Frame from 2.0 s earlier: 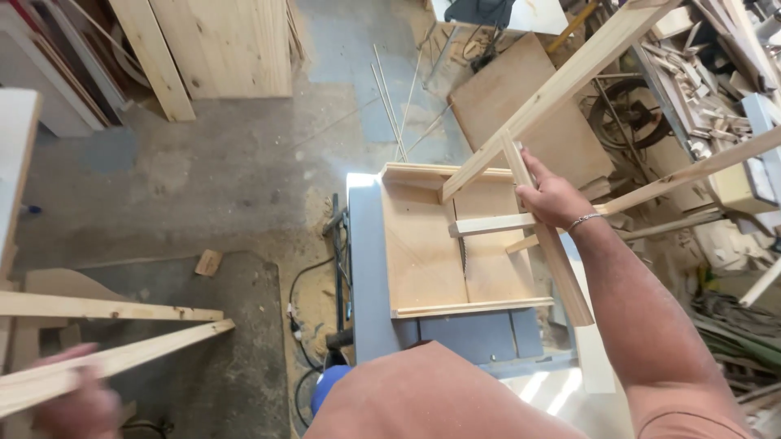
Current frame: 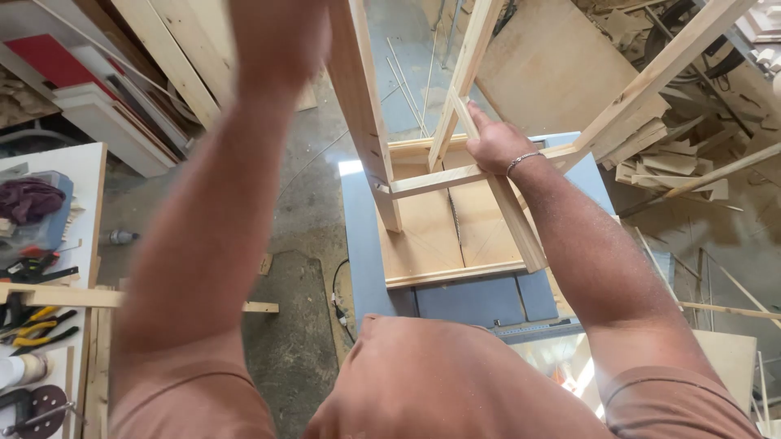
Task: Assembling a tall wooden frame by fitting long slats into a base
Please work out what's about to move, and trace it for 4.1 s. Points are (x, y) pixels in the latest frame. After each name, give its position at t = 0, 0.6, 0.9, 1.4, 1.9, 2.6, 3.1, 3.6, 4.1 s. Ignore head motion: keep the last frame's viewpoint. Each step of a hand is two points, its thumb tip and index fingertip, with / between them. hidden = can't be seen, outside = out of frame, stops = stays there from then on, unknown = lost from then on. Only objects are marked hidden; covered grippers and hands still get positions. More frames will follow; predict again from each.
wooden cross brace: (492, 168) (495, 171) (493, 172) (490, 171) (486, 174) (479, 183) (489, 182) stops
long notched pine slat: (355, 79) (370, 77) (395, 89) (399, 82) (391, 69) (371, 82) (401, 93) (398, 80) (404, 78)
long notched pine slat: (465, 73) (465, 79) (465, 82) (465, 78) (466, 70) (460, 71) (482, 78) (486, 71) (487, 65)
long notched pine slat: (647, 83) (636, 95) (626, 105) (623, 106) (625, 105) (629, 108) (660, 117) (661, 116) (669, 104)
left hand: (382, 8)/(366, 23) (406, 117)/(403, 133) (415, 138)/(410, 150) (411, 145)/(405, 160) (404, 145)/(404, 157) (381, 203)/(380, 198) (403, 194)/(391, 194) (401, 180)/(391, 176) (394, 190)/(393, 183)
right hand: (476, 143)/(470, 103) (474, 141)/(473, 106) (476, 143)/(473, 106) (478, 142)/(473, 106) (471, 142)/(468, 109) (464, 147)/(465, 113) (482, 145)/(485, 112) stops

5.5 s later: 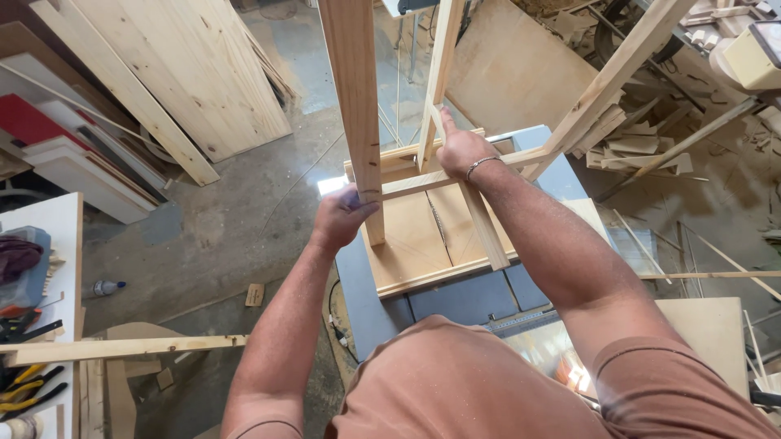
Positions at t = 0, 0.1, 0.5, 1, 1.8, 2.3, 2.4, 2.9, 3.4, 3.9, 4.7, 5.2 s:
wooden cross brace: (461, 174) (461, 173) (458, 173) (466, 169) (466, 169) (466, 169) (466, 169) (466, 169) (468, 155) (458, 164) (450, 154) (451, 143)
long notched pine slat: (355, 98) (359, 96) (350, 95) (352, 99) (352, 99) (352, 99) (352, 99) (352, 99) (376, 140) (349, 119) (320, 75) (295, 81)
long notched pine slat: (438, 73) (438, 71) (441, 62) (457, 43) (457, 43) (457, 43) (457, 43) (457, 43) (447, 50) (456, 66) (491, 43) (506, 52)
long notched pine slat: (604, 88) (603, 86) (603, 82) (639, 52) (639, 52) (639, 52) (639, 52) (639, 52) (585, 123) (616, 83) (635, 108) (628, 127)
left hand: (378, 203)/(370, 195) (379, 203)/(369, 196) (378, 202)/(366, 197) (369, 205)/(362, 191) (440, 348)/(441, 350) (420, 295)/(405, 282) (414, 270)/(401, 260) (389, 170)/(328, 155) (402, 151)/(392, 137) (374, 134)/(371, 136) (348, 116)/(341, 124) (357, 137)/(353, 141)
right hand: (445, 147)/(448, 109) (446, 147)/(448, 110) (441, 148)/(448, 109) (462, 137)/(464, 119) (532, 337)/(518, 332) (569, 215)/(564, 212) (565, 199)/(559, 193) (492, 186)/(466, 145) (481, 162)/(454, 151) (466, 172)/(436, 156) (448, 171)/(437, 137) (447, 159)/(443, 121)

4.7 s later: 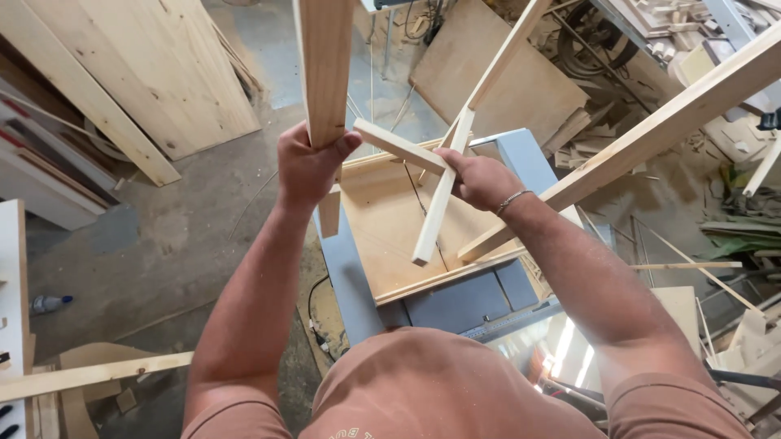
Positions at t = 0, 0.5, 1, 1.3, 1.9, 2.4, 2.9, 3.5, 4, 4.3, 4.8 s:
wooden cross brace: (450, 171) (452, 159) (450, 154) (451, 151) (447, 150) (424, 161) (433, 151) (438, 149) (438, 151) (438, 153) (441, 157)
long notched pine slat: (325, 91) (304, 101) (342, 120) (318, 118) (331, 111) (418, 131) (320, 106) (323, 108) (341, 103) (321, 105) (339, 107)
long notched pine slat: (499, 65) (514, 74) (506, 88) (511, 102) (507, 119) (482, 123) (493, 128) (500, 141) (499, 144) (501, 140) (509, 123)
long notched pine slat: (641, 138) (633, 155) (620, 155) (601, 168) (571, 178) (514, 156) (552, 169) (548, 180) (548, 183) (553, 181) (576, 177)
left hand: (355, 136)/(346, 144) (371, 162)/(364, 164) (389, 178)/(382, 183) (385, 166)/(378, 173) (384, 164)/(373, 179) (429, 191)/(406, 206) (389, 177)/(385, 182) (378, 153)/(375, 164) (392, 156)/(382, 161) (375, 206)/(360, 210) (378, 209)/(357, 222)
right hand: (448, 188)/(437, 153) (448, 176)/(443, 138) (449, 167)/(448, 134) (452, 163)/(452, 134) (463, 165)/(450, 129) (414, 185)/(418, 156) (448, 162)/(436, 142) (460, 162)/(444, 139) (458, 168)/(442, 138) (457, 170)/(443, 145) (457, 172)/(447, 130)

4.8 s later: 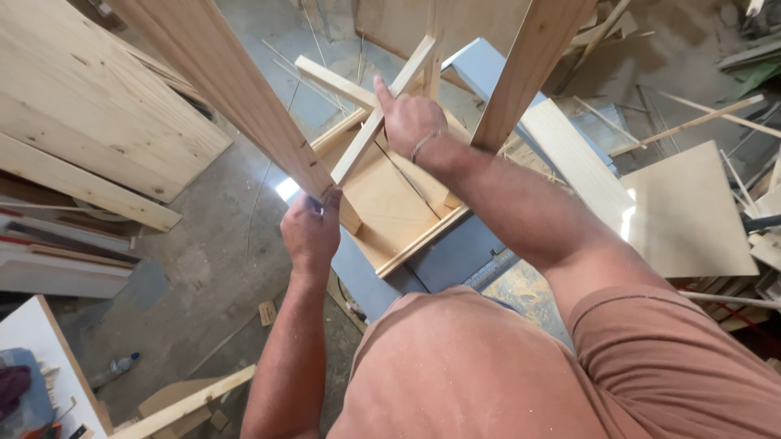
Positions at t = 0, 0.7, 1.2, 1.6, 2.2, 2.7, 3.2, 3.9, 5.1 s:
wooden cross brace: (382, 111) (386, 109) (389, 107) (391, 103) (395, 103) stops
long notched pine slat: (250, 104) (247, 104) (268, 121) (288, 133) (293, 133) (297, 135) (307, 143) (301, 148) (325, 152)
long notched pine slat: (434, 46) outside outside outside outside outside outside outside outside
long notched pine slat: (522, 79) (573, 16) outside outside outside outside outside outside outside
left hand: (336, 191)/(322, 210) (344, 199)/(330, 206) (360, 203)/(351, 208) (355, 206)/(349, 203) (362, 202)/(356, 202) (361, 202)/(354, 203) (362, 200)/(355, 207) (367, 198)/(354, 205) (435, 94)/(394, 99)
right hand: (404, 120)/(377, 79) (458, 172)/(463, 145) (467, 160)/(466, 133) (470, 155)/(466, 137) (474, 153)/(473, 144) (472, 154)/(471, 144) (472, 153)/(468, 138) (473, 154)/(469, 138) (476, 152)/(475, 120)

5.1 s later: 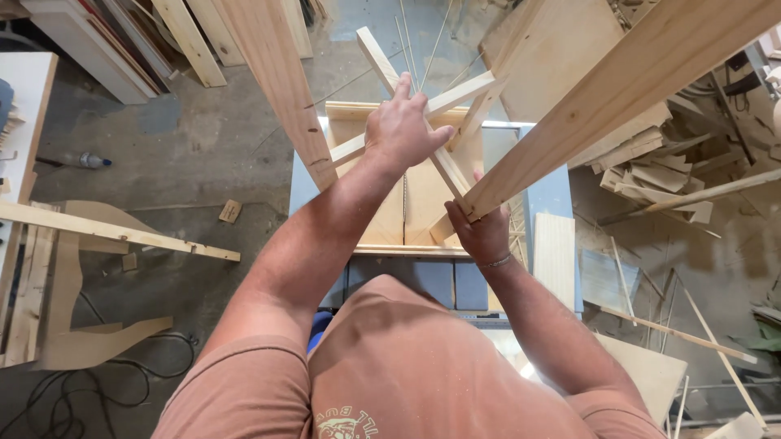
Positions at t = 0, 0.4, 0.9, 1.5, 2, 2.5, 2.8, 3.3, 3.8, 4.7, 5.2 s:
long notched pine slat: (287, 91) (287, 91) (287, 91) (287, 91) (287, 91) (287, 91) (287, 91) (288, 88) (290, 98) (286, 99) (278, 73)
long notched pine slat: (592, 104) (592, 109) (586, 114) (586, 118) (582, 118) (584, 112) (558, 128) stops
left hand: (453, 130)/(422, 109) (448, 132)/(422, 110) (450, 132)/(421, 111) (450, 133)/(419, 111) (450, 132)/(420, 111) (436, 146)/(418, 129) (349, 207)/(329, 211) (321, 182)/(314, 178) (322, 182)/(315, 174) (324, 178)/(316, 171) (294, 159)/(315, 163)
right hand: (454, 204)/(474, 178) (451, 203)/(474, 175) (461, 213)/(484, 204) (468, 211)/(481, 213) (467, 212)/(482, 212) (465, 216)/(486, 218) (429, 259)/(441, 254) (349, 155)/(345, 141) (351, 159)/(351, 150) (325, 169)/(340, 154) (325, 170)/(334, 149)

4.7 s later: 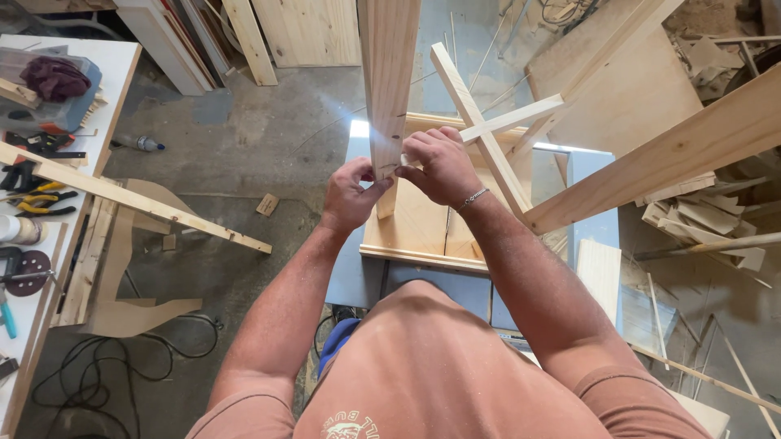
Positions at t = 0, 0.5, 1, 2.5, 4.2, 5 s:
wooden cross brace: (481, 130) (484, 126) (483, 123) (488, 131) (437, 130) (443, 112)
long notched pine slat: (387, 104) (383, 79) (347, 28) (360, 21) (413, 112) (466, 116)
long notched pine slat: (586, 73) (586, 73) (586, 73) (586, 73) hidden (561, 24)
long notched pine slat: (653, 165) (653, 165) (653, 165) (653, 165) (520, 218) (559, 187)
left hand: (390, 181)/(384, 174) (366, 160)/(383, 166) (357, 162)/(369, 167) (391, 174)/(388, 172) (249, 226)/(250, 228) unknown
right hand: (394, 172)/(410, 160) (392, 173)/(404, 155) (386, 173)/(401, 154) (390, 175)/(397, 157) (393, 177)/(391, 143) (397, 183)/(408, 142)

